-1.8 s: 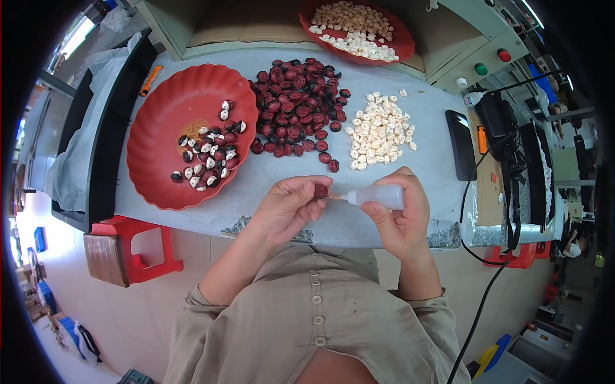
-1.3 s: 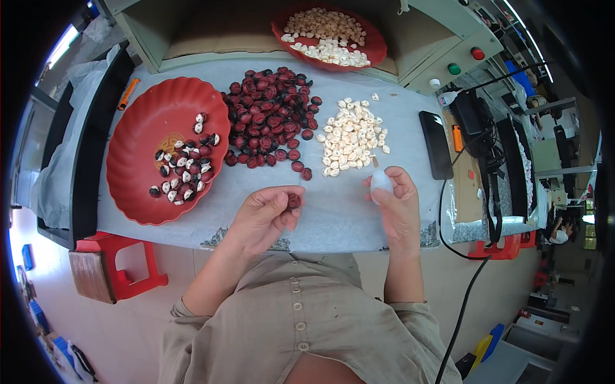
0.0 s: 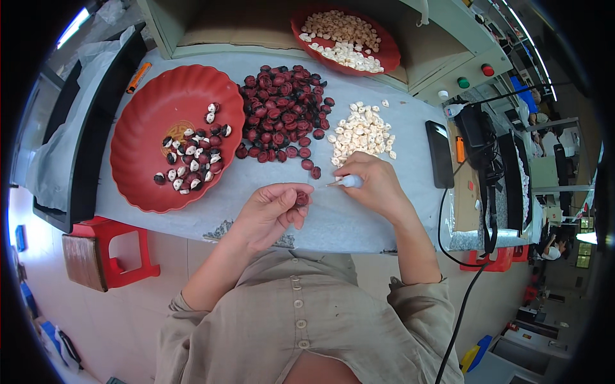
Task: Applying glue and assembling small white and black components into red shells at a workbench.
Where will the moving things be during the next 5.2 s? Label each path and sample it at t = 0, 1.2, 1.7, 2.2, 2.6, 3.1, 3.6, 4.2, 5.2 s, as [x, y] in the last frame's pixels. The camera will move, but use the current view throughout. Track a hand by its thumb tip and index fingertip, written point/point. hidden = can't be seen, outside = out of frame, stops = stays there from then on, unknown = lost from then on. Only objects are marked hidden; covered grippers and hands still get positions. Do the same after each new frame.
translucent glue bottle: [351, 181] [344, 200] [340, 203] [420, 150] [376, 155] [407, 180] [396, 187] [379, 195] [350, 213]
dark red shell: [302, 199] [309, 193] [309, 195] [305, 198] [302, 197] [245, 171] hidden hidden hidden
small white insert: hidden [315, 191] [313, 193] [290, 187] [270, 181] [242, 173] hidden hidden hidden
dark red shell: [307, 164] [307, 164] [307, 164] [307, 164] [307, 164] [307, 164] [306, 177] [304, 195] [295, 200]
left hand: [290, 190]/[308, 190] [303, 182]/[318, 181] [305, 182]/[319, 180] [309, 201]/[317, 193] [306, 198]/[312, 193] [247, 172]/[252, 159] [308, 178]/[312, 162] [301, 202]/[310, 182] [284, 198]/[302, 187]
right hand: [348, 187]/[340, 175] [319, 198]/[321, 186] [316, 202]/[318, 185] [409, 144]/[408, 142] [366, 152]/[371, 148] [391, 169]/[391, 175] [402, 180]/[397, 174] [386, 196]/[383, 182] [340, 219]/[355, 202]

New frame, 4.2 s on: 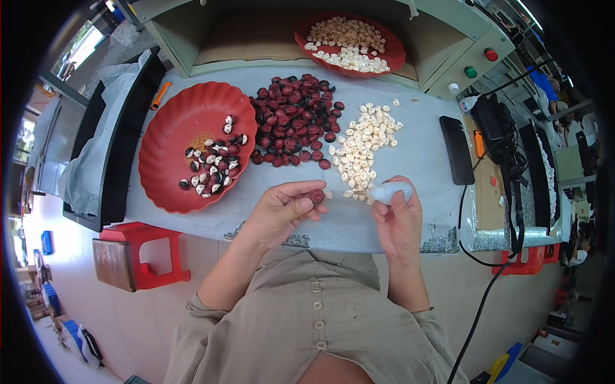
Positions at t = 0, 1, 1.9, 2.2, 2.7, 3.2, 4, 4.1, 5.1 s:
translucent glue bottle: [389, 193] [359, 211] [361, 221] [369, 215] [362, 209] [363, 207] [411, 207] [411, 205] [398, 211]
dark red shell: [316, 196] [308, 201] [306, 200] [307, 202] stops
left hand: [312, 202]/[322, 184] [297, 199]/[314, 189] [296, 199]/[312, 188] [296, 199]/[314, 190] [295, 201]/[314, 193] stops
right hand: [396, 194]/[394, 180] [348, 218]/[364, 200] [344, 226]/[364, 209] [353, 222]/[370, 206] [350, 214]/[364, 198] [351, 213]/[363, 195] [398, 204]/[400, 200] [398, 201]/[400, 199] [385, 212]/[389, 204]

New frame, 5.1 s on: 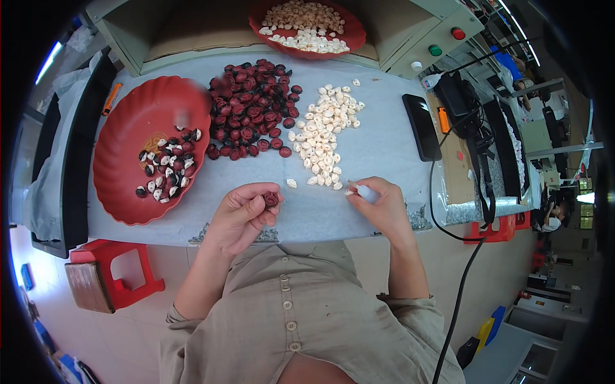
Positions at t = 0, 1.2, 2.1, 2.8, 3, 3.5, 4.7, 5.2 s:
translucent glue bottle: [367, 193] [348, 188] [346, 188] [313, 190] [313, 191] [312, 196] [353, 193] [354, 193]
small white insert: [349, 192] hidden [324, 196] [284, 194] [284, 195] [283, 197] hidden hidden
left hand: [259, 198]/[275, 187] [258, 197]/[275, 186] [266, 196]/[282, 185] [272, 194]/[285, 184] [273, 194]/[285, 185] [274, 196]/[285, 188] [273, 203]/[282, 195] [192, 161]/[192, 150]
right hand: [354, 195]/[357, 186] [341, 194]/[337, 184] [330, 195]/[332, 194] [291, 197]/[291, 191] [290, 199]/[292, 192] [288, 201]/[291, 195] [332, 192]/[337, 190] [333, 193]/[338, 191]

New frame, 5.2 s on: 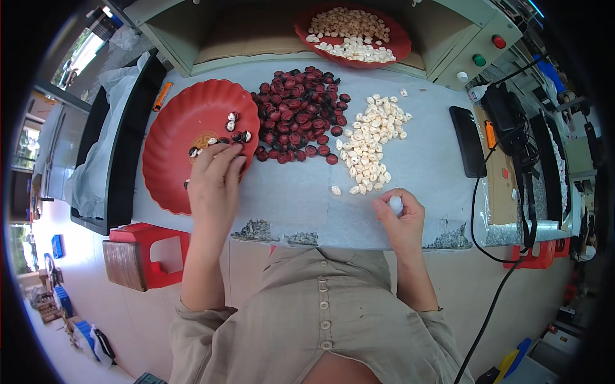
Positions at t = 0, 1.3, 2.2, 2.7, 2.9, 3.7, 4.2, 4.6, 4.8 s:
translucent glue bottle: [396, 204] [384, 207] [374, 219] [371, 222] [374, 221] [376, 213] [378, 208] [379, 206] [397, 193]
left hand: [240, 162]/[241, 151] [307, 191]/[322, 177] [307, 196]/[320, 182] [308, 196]/[319, 182] [308, 196]/[320, 183] [307, 196]/[322, 186] stops
right hand: [376, 203]/[380, 201] [373, 215]/[385, 197] [358, 225]/[378, 205] [355, 228]/[376, 209] [359, 228]/[381, 209] [364, 218]/[380, 200] [365, 214]/[379, 196] [366, 214]/[380, 193] [400, 202]/[406, 182]

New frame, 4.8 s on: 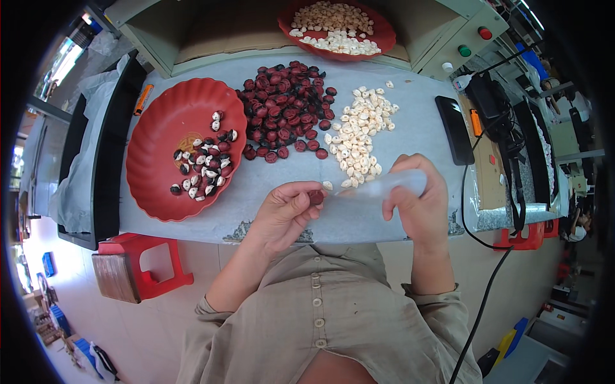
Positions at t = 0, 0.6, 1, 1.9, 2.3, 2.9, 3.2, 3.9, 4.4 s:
translucent glue bottle: [394, 185] [394, 187] [386, 178] [359, 194] [356, 198] [393, 192] stops
dark red shell: [315, 197] [315, 198] [315, 199] [326, 199] [327, 203] hidden hidden hidden hidden
left hand: [303, 196]/[318, 185] [300, 196]/[314, 185] [302, 197]/[315, 186] [320, 194]/[329, 185] [323, 197]/[330, 189] [328, 201]/[333, 192] [319, 200]/[322, 190] [307, 126]/[308, 106] [297, 187]/[305, 162]
right hand: [398, 195]/[402, 174] [385, 185]/[385, 175] [379, 180]/[376, 170] [338, 202]/[341, 193] [339, 209]/[340, 201] [390, 192]/[388, 178] stops

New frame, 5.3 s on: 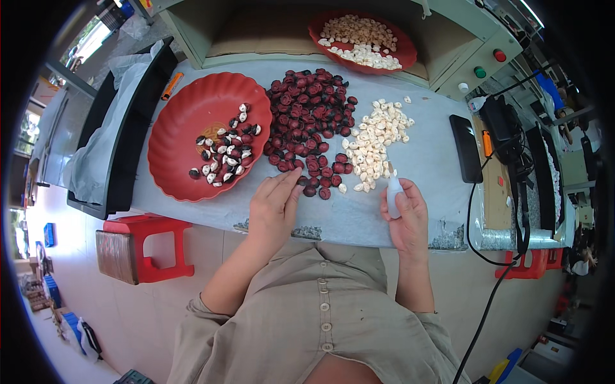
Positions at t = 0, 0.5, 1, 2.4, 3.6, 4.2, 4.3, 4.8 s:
translucent glue bottle: [394, 196] [374, 198] [383, 189] [389, 217] [386, 222] [394, 216] [392, 217] [389, 212]
dark red shell: hidden [351, 208] [355, 208] [336, 201] stops
left hand: [301, 192]/[299, 175] [349, 210]/[358, 198] [351, 205]/[358, 202] [323, 190]/[348, 194] [324, 191]/[348, 195] stops
right hand: [400, 194]/[395, 183] [384, 196]/[374, 184] [393, 189]/[383, 172] [381, 221]/[395, 206] [373, 226]/[391, 210] [385, 221]/[398, 207] [385, 220]/[397, 206] [382, 216]/[393, 200]

